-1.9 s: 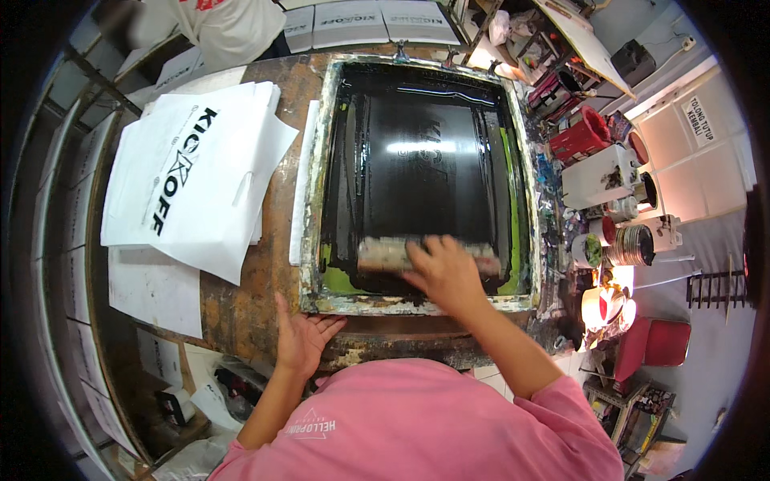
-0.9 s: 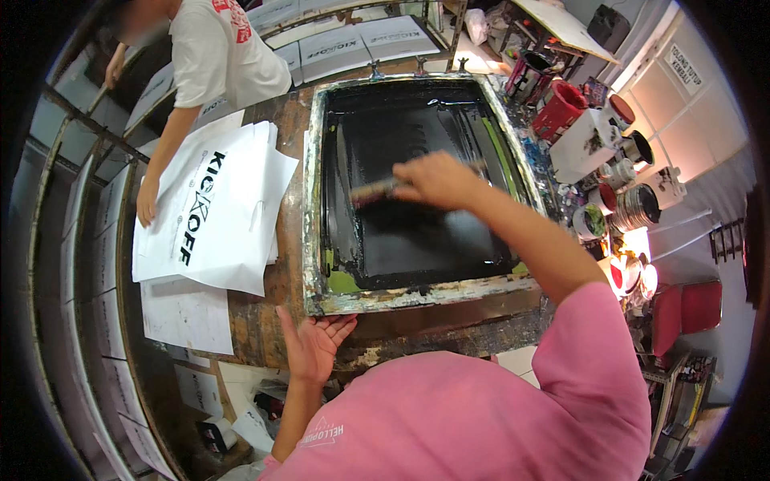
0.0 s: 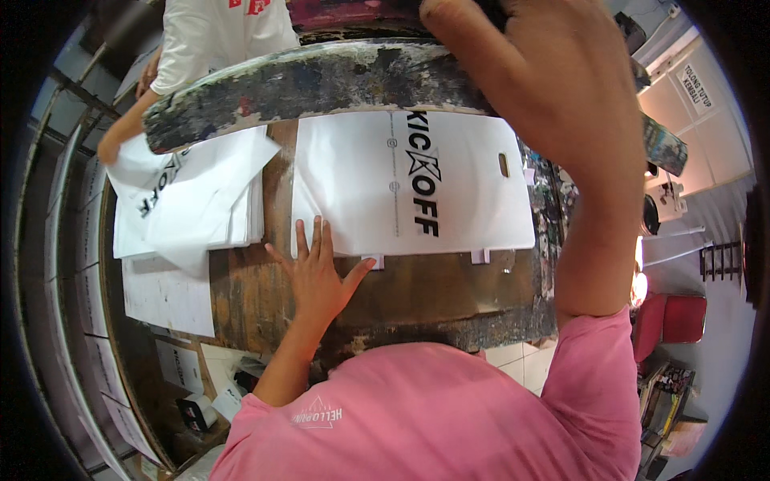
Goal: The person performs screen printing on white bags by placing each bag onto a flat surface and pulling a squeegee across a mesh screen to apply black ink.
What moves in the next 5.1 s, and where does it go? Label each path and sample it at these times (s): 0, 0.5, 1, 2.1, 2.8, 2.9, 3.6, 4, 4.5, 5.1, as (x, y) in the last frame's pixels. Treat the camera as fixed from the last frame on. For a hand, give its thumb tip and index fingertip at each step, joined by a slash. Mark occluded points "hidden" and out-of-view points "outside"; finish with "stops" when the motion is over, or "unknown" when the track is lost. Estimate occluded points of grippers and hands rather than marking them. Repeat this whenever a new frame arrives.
wooden squeegee: (415, 14) outside outside hidden (425, 273) (423, 274) (408, 72) (430, 178) (440, 88) (430, 28)
screen printing frame: (403, 72) (356, 11) (374, 42) hidden (417, 169) (413, 166) (412, 164) (423, 157) (398, 119) outside
white KICKOFF bag: (411, 183) (378, 166) (204, 215) (203, 204) (203, 204) (203, 204) (203, 204) (203, 204) hidden hidden
white KICKOFF bag: hidden (507, 122) (507, 122) (424, 191) hidden hidden hidden hidden (392, 233) (407, 155)
left hand: (365, 258)/(325, 218) (254, 224)/(232, 190) (123, 225)/(110, 209) (467, 254)/(475, 237) (270, 291)/(323, 283) (277, 288)/(325, 284) (272, 298)/(319, 293) (270, 296)/(317, 281) (337, 283)/(304, 210) (326, 207)/(305, 177)
right hand: outside/(502, 27) outside outside unknown

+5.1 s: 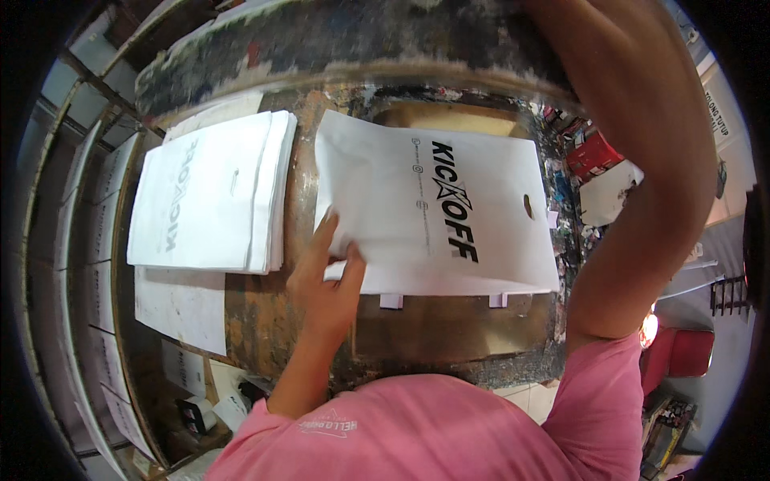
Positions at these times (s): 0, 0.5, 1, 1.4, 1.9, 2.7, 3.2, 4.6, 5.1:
wooden squeegee: (480, 95) (472, 36) (458, 298) (442, 286) (425, 105) (477, 269) hidden (453, 289) (443, 230)
screen printing frame: (385, 42) (393, 92) (405, 217) (436, 201) (435, 204) (445, 233) (443, 146) (434, 215) (434, 203)
white KICKOFF bag: (436, 207) (268, 221) (243, 227) (243, 227) (243, 227) (243, 227) (243, 227) hidden hidden
white KICKOFF bag: hidden (411, 250) (411, 250) (411, 250) (411, 250) (411, 250) (439, 218) (223, 217) (223, 217)
left hand: (350, 249)/(329, 217) (173, 244)/(162, 218) (270, 340)/(329, 299) (303, 326)/(346, 317) (289, 336)/(335, 321) (223, 363)/(302, 295) (391, 307)/(343, 261) (281, 349)/(332, 293) (308, 325)/(353, 319)
right hand: outside/(529, 14) (492, 29)/(530, 15) (458, 307)/(465, 265) (431, 300)/(430, 276) (419, 114)/(429, 105) (466, 290)/(496, 260) (541, 68)/(567, 99) (456, 306)/(463, 264) (429, 245)/(433, 222)

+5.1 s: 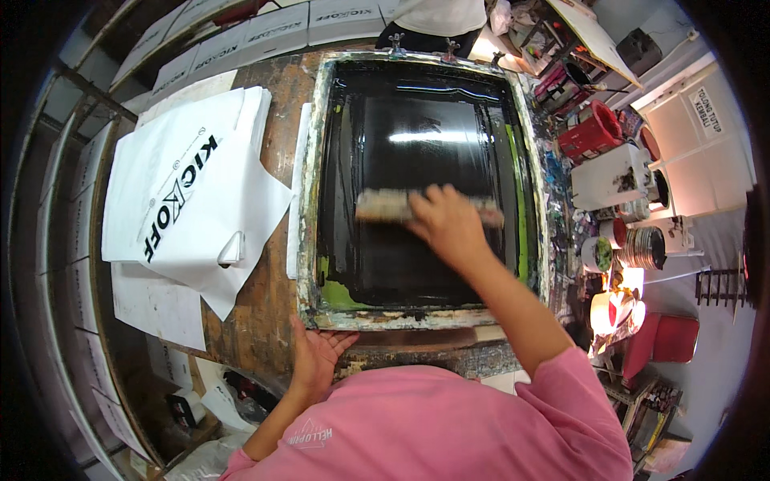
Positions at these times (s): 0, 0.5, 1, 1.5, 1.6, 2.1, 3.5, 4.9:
wooden squeegee: (428, 209) (425, 84) (442, 296) (513, 132) (524, 90) outside (427, 269) (459, 275)
screen printing frame: (419, 180) (422, 185) (439, 200) (467, 192) (477, 157) (438, 55) (422, 184) (440, 216)
white KICKOFF bag: hidden hidden hidden (440, 315) (438, 261) (433, 210) (188, 192) (188, 192)
left hand: (287, 315)/(334, 305) (280, 325)/(328, 309) (260, 331)/(323, 303) (366, 291)/(319, 241) (368, 291)/(322, 245) (298, 246)/(276, 218) (271, 315)/(317, 308) (213, 365)/(274, 309)
right hand: (413, 225)/(417, 201) (404, 84)/(416, 76) (426, 300)/(446, 277) (533, 147)/(570, 118) (554, 94)/(591, 116) outside/(595, 50) (413, 284)/(416, 260) (446, 289)/(475, 266)

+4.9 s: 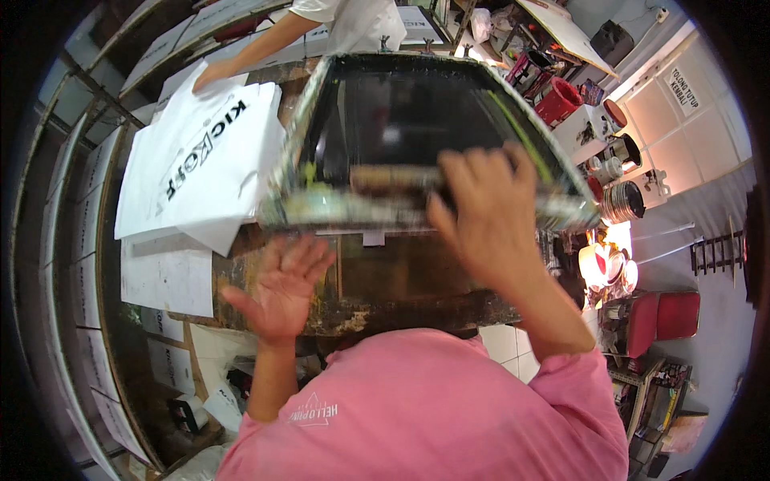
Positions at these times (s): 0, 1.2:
screen printing frame: (419, 135) (390, 19)
left hand: (225, 286)/(288, 231) (372, 180)/(341, 157)
right hand: (431, 193)/(451, 172) outside/(480, 1)

